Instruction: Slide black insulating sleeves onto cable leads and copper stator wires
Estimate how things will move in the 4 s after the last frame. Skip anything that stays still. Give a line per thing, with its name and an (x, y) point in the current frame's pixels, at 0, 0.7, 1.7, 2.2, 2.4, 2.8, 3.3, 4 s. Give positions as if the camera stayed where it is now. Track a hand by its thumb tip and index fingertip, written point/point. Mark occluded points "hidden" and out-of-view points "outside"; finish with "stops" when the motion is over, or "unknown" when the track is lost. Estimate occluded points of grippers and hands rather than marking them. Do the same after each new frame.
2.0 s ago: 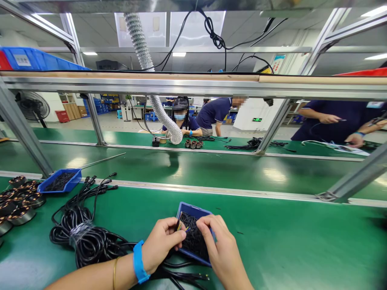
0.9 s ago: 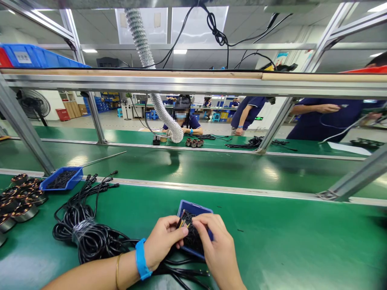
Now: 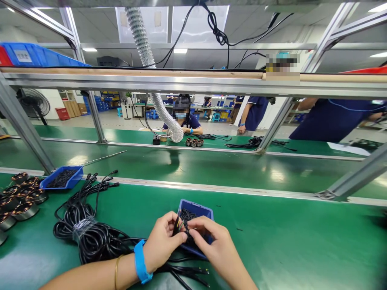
left hand: (190, 239)/(182, 230) (193, 231)/(183, 230) (189, 222)/(186, 225) (192, 227)/(186, 231) (193, 229)/(188, 234) (193, 230)/(187, 233) (191, 224)/(187, 229) (193, 230)/(187, 233)
right hand: (191, 229)/(186, 228) (195, 233)/(196, 247) (194, 219)/(188, 219) (199, 221)/(194, 221) (198, 222)/(193, 222) (198, 223)/(192, 224) (193, 222)/(189, 223) (197, 220)/(192, 221)

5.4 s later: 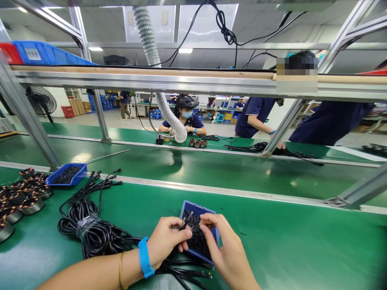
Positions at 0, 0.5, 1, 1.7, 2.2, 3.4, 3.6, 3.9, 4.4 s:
bundle of black cables: (91, 230) (91, 230) (84, 231) (85, 235) (84, 236) (92, 230) stops
left hand: (198, 231)/(190, 233) (198, 240)/(191, 240) (194, 227)/(186, 229) (183, 243)/(177, 233) (173, 229)/(183, 236) (186, 221)/(182, 230) (187, 223)/(181, 231) stops
right hand: (205, 226)/(200, 220) (205, 233)/(194, 232) (193, 219)/(186, 219) unknown

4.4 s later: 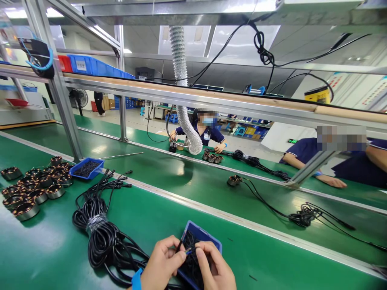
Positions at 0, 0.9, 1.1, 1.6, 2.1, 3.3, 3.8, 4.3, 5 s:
left hand: (191, 251)/(183, 256) (190, 253)/(183, 260) (191, 254)/(183, 261) (189, 249)/(183, 257) (192, 254)/(184, 261) (191, 261)/(195, 268) (186, 250)/(183, 253) (194, 262)/(187, 264) (194, 261)/(187, 263)
right hand: (198, 250)/(194, 250) (196, 250)/(193, 250) (196, 249)/(192, 250) (199, 248)/(193, 241) (198, 252)/(195, 243) (195, 254)/(191, 258) (198, 246)/(194, 243) (200, 254)/(198, 253) (195, 257)/(192, 258)

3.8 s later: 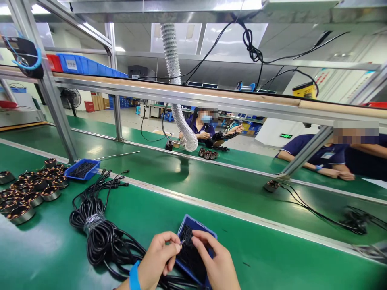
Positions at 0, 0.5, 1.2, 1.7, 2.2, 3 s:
left hand: (183, 243)/(180, 246) (190, 253)/(184, 256) (190, 252)/(183, 255) (185, 247)/(181, 251) (189, 252)/(182, 255) (189, 251)/(183, 255)
right hand: (194, 239)/(191, 236) (196, 246)/(193, 245) (191, 248)/(189, 250) (194, 244)/(193, 237) (191, 246)/(189, 244) (192, 249)/(185, 246)

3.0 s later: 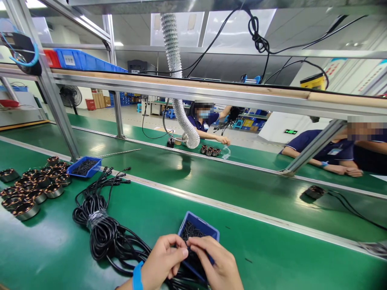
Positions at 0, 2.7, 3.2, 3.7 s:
bundle of black cables: (101, 226) (120, 179) (153, 170) (181, 163)
right hand: (194, 245)/(187, 242) (171, 167)/(172, 161) (247, 246)/(250, 242) (227, 220)/(227, 219)

